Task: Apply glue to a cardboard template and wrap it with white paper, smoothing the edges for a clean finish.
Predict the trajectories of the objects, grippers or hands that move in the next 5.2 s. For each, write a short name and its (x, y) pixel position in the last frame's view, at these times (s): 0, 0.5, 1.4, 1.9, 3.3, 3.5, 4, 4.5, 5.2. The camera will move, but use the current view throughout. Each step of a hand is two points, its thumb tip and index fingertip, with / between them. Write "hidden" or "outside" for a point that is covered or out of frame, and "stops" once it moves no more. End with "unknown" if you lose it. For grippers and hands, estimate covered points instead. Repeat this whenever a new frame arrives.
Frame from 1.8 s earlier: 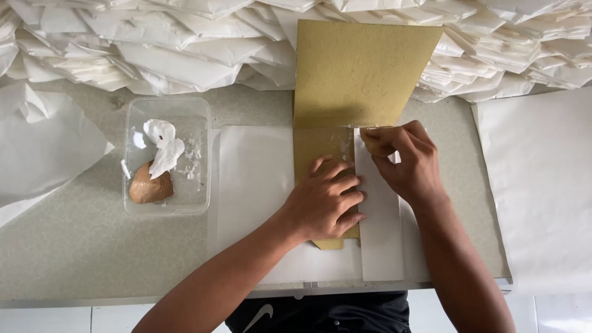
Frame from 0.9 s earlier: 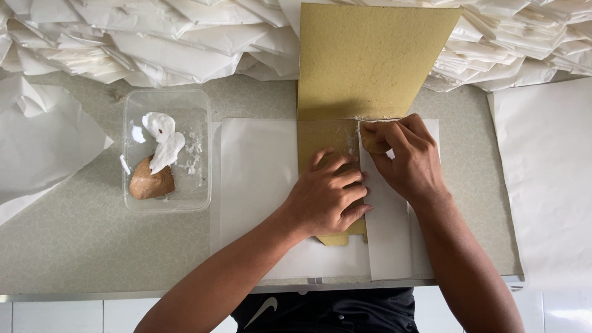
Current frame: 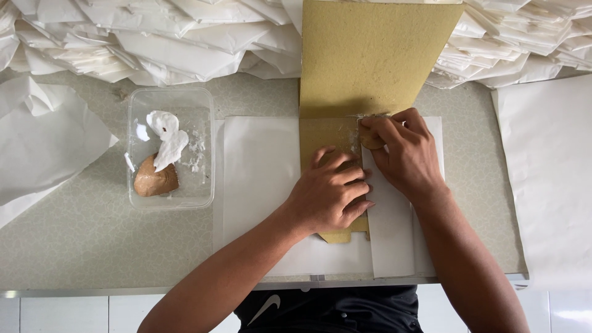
brown cardboard glue spreader: (371, 137) (381, 136) (400, 127) (394, 127) (383, 120) (381, 120) (396, 126) (369, 141) (233, 150)
left hand: (369, 202)/(363, 193) (369, 202)/(364, 193) (370, 205)/(363, 194) (357, 154)/(354, 133) (334, 123)/(319, 91) (354, 151)/(348, 154) (371, 186)/(359, 181) (369, 185)/(353, 182) (366, 177)/(362, 172)
right hand: (371, 131)/(375, 136) (376, 126)/(385, 137) (393, 125)/(407, 129) (384, 130)/(397, 112) (372, 132)/(393, 130) (377, 129)/(399, 132) (394, 125)/(393, 118) (371, 132)/(364, 137) (248, 150)/(235, 148)

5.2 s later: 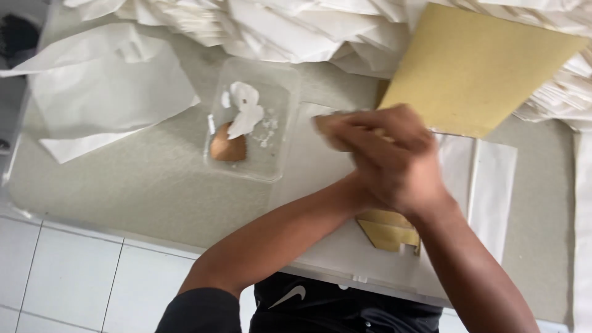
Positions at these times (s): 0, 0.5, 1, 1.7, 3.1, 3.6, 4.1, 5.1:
brown cardboard glue spreader: (333, 130) (245, 119) (249, 105) (473, 132) (462, 145) (443, 152) (465, 153) (453, 150)
left hand: (430, 189)/(426, 183) (437, 196)/(416, 189) (434, 197)/(421, 187) (439, 201)/(420, 189) (430, 199)/(413, 194) stops
right hand: (347, 133)/(337, 128) (255, 111)/(250, 121) (262, 108)/(246, 93) (476, 136)/(499, 143) (454, 140)/(465, 151) (438, 151)/(450, 156) (461, 150)/(467, 156) (455, 156)/(465, 147)

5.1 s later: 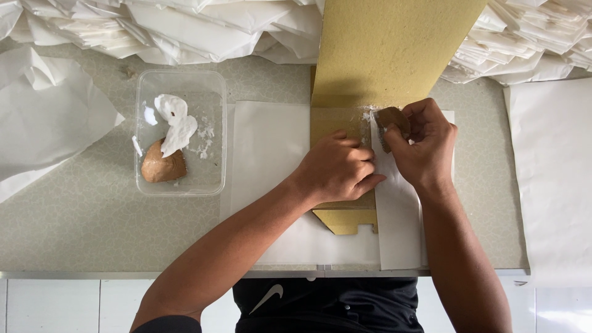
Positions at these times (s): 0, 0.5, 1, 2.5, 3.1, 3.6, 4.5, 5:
brown cardboard glue spreader: (391, 125) (385, 119) (408, 116) (417, 113) (435, 116) (407, 131) (386, 136) (380, 137)
left hand: (378, 178)/(364, 175) (378, 178)/(364, 175) (386, 168)/(368, 173) (383, 185)/(386, 170) (379, 172)/(369, 168) (365, 171)/(363, 166) (367, 187)/(368, 169) (370, 184)/(366, 172)
right hand: (395, 130)/(402, 120) (392, 128)/(395, 116) (403, 115)/(412, 102) (419, 111)/(417, 109) (421, 114)/(431, 116) (410, 118)/(399, 128) (384, 127)/(378, 128) (379, 128)/(371, 128)

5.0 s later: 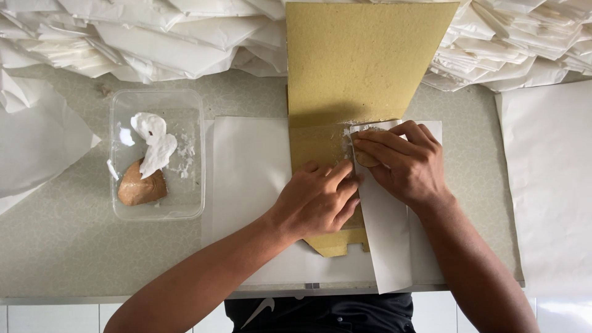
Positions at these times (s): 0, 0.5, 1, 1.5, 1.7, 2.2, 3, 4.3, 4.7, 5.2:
brown cardboard glue spreader: (365, 154) (360, 154) (384, 142) (356, 153) (371, 144) (363, 146) (356, 156) (345, 134) (192, 159) (158, 160)
left hand: (356, 201)/(353, 188) (356, 197)/(354, 186) (357, 199)/(352, 189) (356, 198)/(352, 188) (357, 199)/(355, 187) (356, 200)/(355, 186) (357, 197)/(357, 184) (360, 200)/(357, 184) (352, 197)/(353, 176) (362, 194)/(369, 170)
right hand: (364, 144)/(356, 144) (359, 150)/(356, 148) (382, 136)/(367, 132) (352, 145)/(350, 146) (367, 137)/(359, 136) (360, 140)/(356, 140) (356, 149)/(355, 150) (370, 134)/(356, 133) (205, 149)/(200, 175) (161, 148)/(164, 161)

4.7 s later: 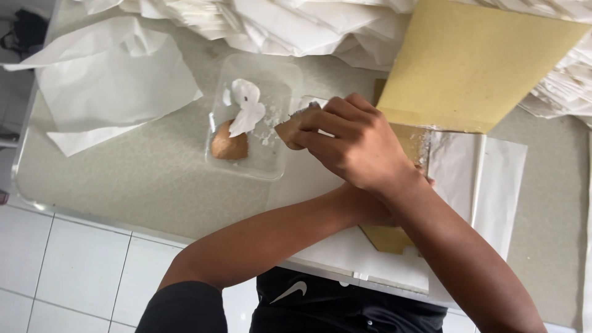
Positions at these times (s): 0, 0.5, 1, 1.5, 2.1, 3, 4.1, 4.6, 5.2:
brown cardboard glue spreader: (296, 128) (252, 126) (364, 118) (454, 169) (435, 163) (433, 159) (426, 175) (464, 165) (430, 187)
left hand: (414, 204)/(417, 185) (419, 205)/(432, 183) (418, 204)/(399, 206) (419, 205)/(422, 194) (419, 205)/(419, 196) (418, 205)/(418, 196) (418, 205)/(417, 194) (398, 137)/(396, 125) (389, 146)/(396, 123)
right hand: (309, 121)/(301, 143) (257, 116)/(257, 128) (372, 111)/(390, 107) (449, 171)/(451, 169) (437, 159)/(436, 164) (436, 161)/(435, 164) (429, 179)/(433, 175) (462, 175)/(469, 165) (432, 189)/(430, 192)

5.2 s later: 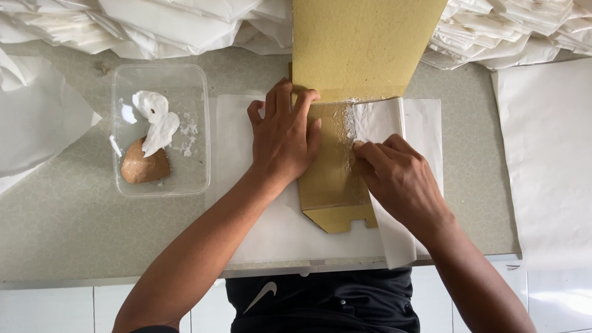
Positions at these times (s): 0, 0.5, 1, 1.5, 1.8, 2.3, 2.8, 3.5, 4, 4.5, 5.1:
brown cardboard glue spreader: (360, 155) (411, 131) (393, 143) (392, 144) (397, 143) (452, 125) (381, 109) (163, 135) (174, 109) (399, 124) (388, 135)
left hand: (316, 124)/(316, 100) (314, 124)/(315, 103) (316, 123)/(318, 101) (319, 122)/(318, 102) (325, 123)/(322, 108) (369, 200)/(380, 187) (367, 193)/(364, 190) (379, 184)/(371, 177) (370, 194)/(360, 184) (370, 197)/(354, 192) (363, 208)/(355, 196)
right hand: (362, 157)/(360, 161) (415, 125)/(424, 129) (398, 136)/(404, 140) (394, 136)/(400, 141) (400, 138)/(406, 140) (465, 124)/(457, 118) (384, 122)/(391, 118) (179, 120)/(184, 134) (180, 108)/(178, 108) (394, 124)/(399, 116) (380, 139)/(387, 123)

